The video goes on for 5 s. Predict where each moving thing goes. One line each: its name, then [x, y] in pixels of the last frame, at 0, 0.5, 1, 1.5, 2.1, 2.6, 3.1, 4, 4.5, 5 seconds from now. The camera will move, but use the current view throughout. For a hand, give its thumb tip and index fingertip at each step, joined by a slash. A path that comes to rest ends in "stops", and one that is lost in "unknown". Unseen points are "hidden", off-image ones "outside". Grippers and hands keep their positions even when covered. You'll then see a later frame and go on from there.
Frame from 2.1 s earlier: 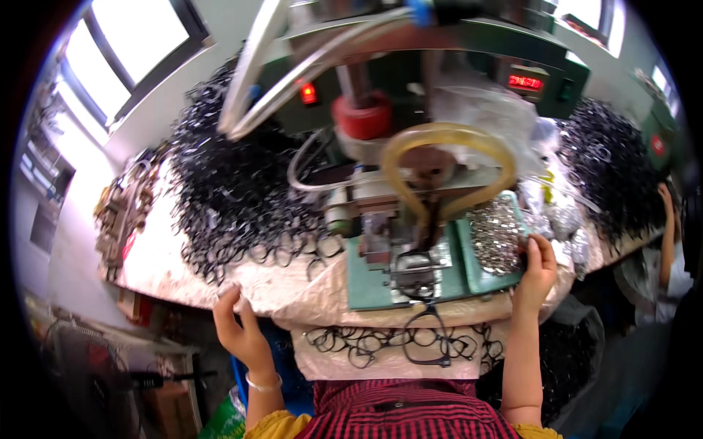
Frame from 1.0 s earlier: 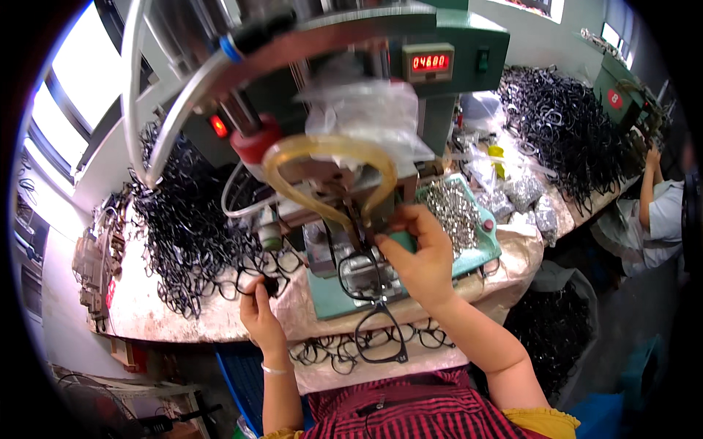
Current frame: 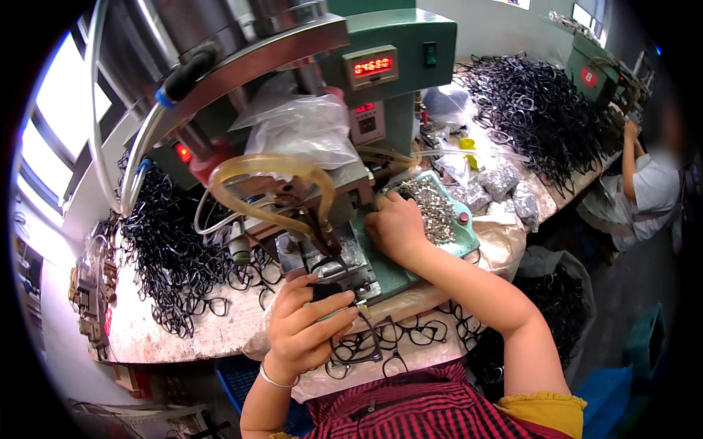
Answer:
black eyeglass frame: [208, 306] [208, 306] [221, 303] [231, 290] [338, 315] [346, 309] [349, 307] [349, 307] [349, 307] hidden
black eyeglass frame: hidden hidden hidden hidden hidden hidden hidden [234, 291] [332, 323] [359, 303]
left hand: [352, 322]/[356, 309] [213, 318]/[202, 307] [228, 305]/[224, 295] [226, 292]/[230, 283] [346, 320]/[346, 310] [345, 329]/[343, 316] [187, 268]/[182, 266] [226, 295]/[227, 286] [333, 323]/[337, 315] [346, 327]/[349, 316]
right hand: [376, 225]/[377, 226] [405, 214]/[404, 206] [451, 241]/[451, 233] [349, 244]/[355, 216] [397, 237]/[394, 206] [362, 223]/[364, 221] [398, 219]/[396, 211] [351, 246]/[362, 207] [398, 239]/[396, 220] [397, 209]/[398, 203]

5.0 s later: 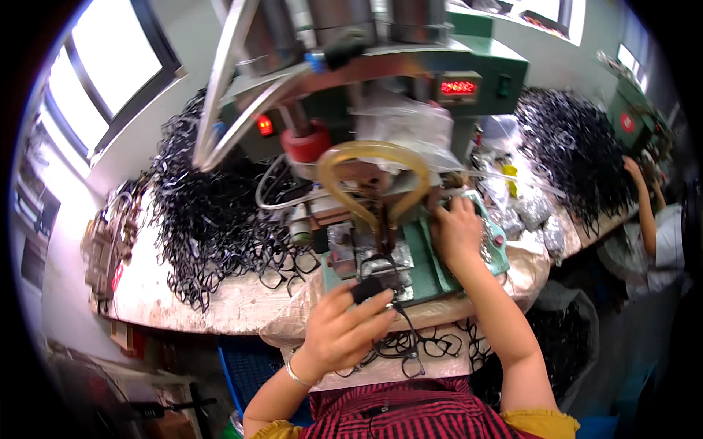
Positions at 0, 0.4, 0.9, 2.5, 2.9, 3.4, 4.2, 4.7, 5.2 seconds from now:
black eyeglass frame: hidden hidden hidden hidden hidden [247, 266] [348, 320] [393, 308] [393, 306]
left hand: [378, 325]/[387, 314] [245, 275]/[243, 269] [240, 232]/[241, 230] [347, 338]/[350, 333] [230, 236]/[224, 237] [256, 253]/[254, 259] [362, 323]/[366, 313] [391, 320]/[400, 307] [242, 250]/[241, 244]
right hand: [439, 222]/[440, 217] [474, 229]/[470, 220] [491, 265]/[492, 258] [474, 229]/[476, 224] [448, 220]/[449, 213] [471, 275]/[472, 267] [413, 258]/[413, 231] [446, 237]/[447, 230] [454, 228]/[453, 222]

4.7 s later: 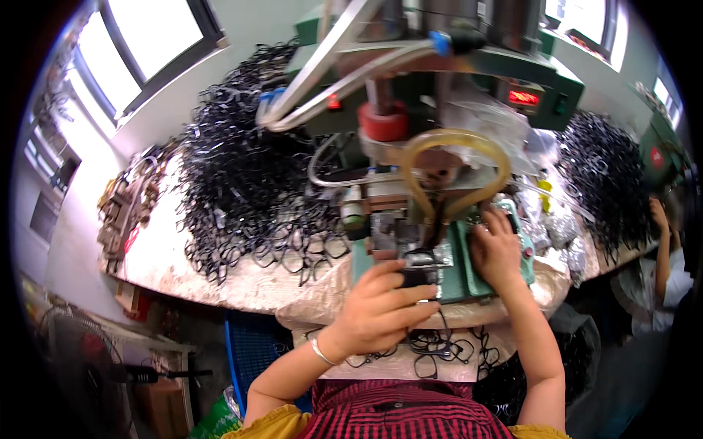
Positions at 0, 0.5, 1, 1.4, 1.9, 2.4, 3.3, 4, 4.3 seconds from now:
black eyeglass frame: hidden hidden [259, 221] [306, 239] [398, 310] [426, 301] [426, 302] [426, 302] hidden
black eyeglass frame: hidden hidden hidden hidden hidden hidden [272, 253] [300, 245] [336, 310]
left hand: [421, 316]/[434, 303] [272, 227]/[272, 221] [263, 215]/[268, 214] [304, 242]/[309, 238] [408, 316]/[414, 314] [409, 321]/[423, 309] [274, 234]/[276, 239] [286, 241]/[294, 232] [367, 302]/[367, 304]
right hand: [477, 241]/[480, 235] [488, 233]/[489, 228] [512, 281]/[514, 273] [441, 246]/[455, 222] [454, 254]/[454, 231] [502, 238]/[505, 236] [526, 287]/[530, 284] [436, 244]/[450, 219] [435, 260]/[447, 223]

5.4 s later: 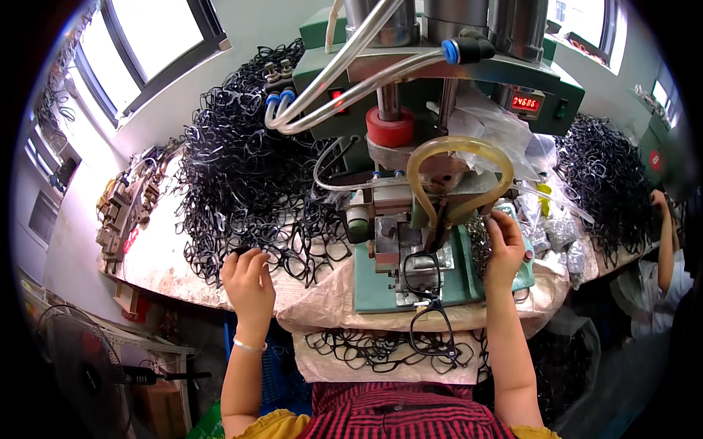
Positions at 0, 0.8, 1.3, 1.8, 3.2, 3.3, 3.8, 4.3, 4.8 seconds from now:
black eyeglass frame: hidden [308, 259] [370, 324] [431, 310] [423, 305] [423, 305] hidden hidden hidden
black eyeglass frame: hidden hidden hidden hidden [274, 245] [278, 253] [412, 322] [423, 306] [430, 305]
left hand: [263, 266]/[265, 257] [310, 259]/[314, 254] [394, 317]/[400, 311] [421, 315]/[437, 305] [271, 237]/[277, 236] [273, 240]/[278, 238] [419, 291]/[428, 314] [415, 297]/[433, 314] [255, 259]/[260, 252]
right hand: [491, 223]/[493, 213] [442, 241]/[455, 218] [440, 269]/[446, 234] [475, 249]/[478, 244] [443, 247]/[453, 225] [442, 247]/[454, 219] [469, 251]/[472, 231] [470, 230]/[474, 221] [500, 227]/[501, 222]

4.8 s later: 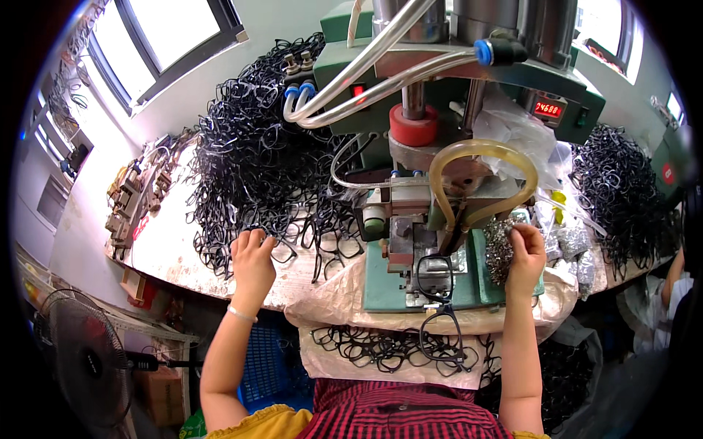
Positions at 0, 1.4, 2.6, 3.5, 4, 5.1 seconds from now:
black eyeglass frame: [269, 246] [346, 268] [307, 250] [434, 308] stops
left hand: [267, 251]/[273, 244] [328, 245]/[361, 260] [294, 220]/[329, 224] [446, 292]/[452, 310] [258, 254]/[252, 250] [283, 239]/[279, 237]
right hand: [515, 233]/[516, 228] [438, 254]/[459, 212] [438, 255]/[461, 238] [507, 251]/[512, 248] [526, 257]/[525, 252] [462, 248]/[473, 231]

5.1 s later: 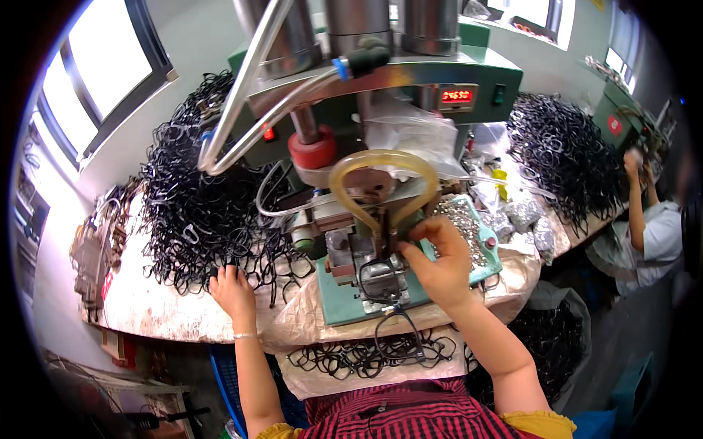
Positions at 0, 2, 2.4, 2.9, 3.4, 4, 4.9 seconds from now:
black eyeglass frame: hidden hidden hidden [290, 312] [405, 308] [398, 308] [398, 308]
left hand: [239, 271]/[235, 270] [182, 369]/[162, 378] [261, 284]/[262, 278] [268, 282]/[290, 295] [396, 287]/[417, 302] [194, 271]/[194, 261] [243, 295]/[244, 281]
right hand: [404, 247]/[411, 229] [454, 240]/[455, 233] [411, 254]/[412, 244] [392, 259]/[407, 220] [459, 248]/[462, 239] [453, 225]/[454, 222] [403, 249]/[414, 229]

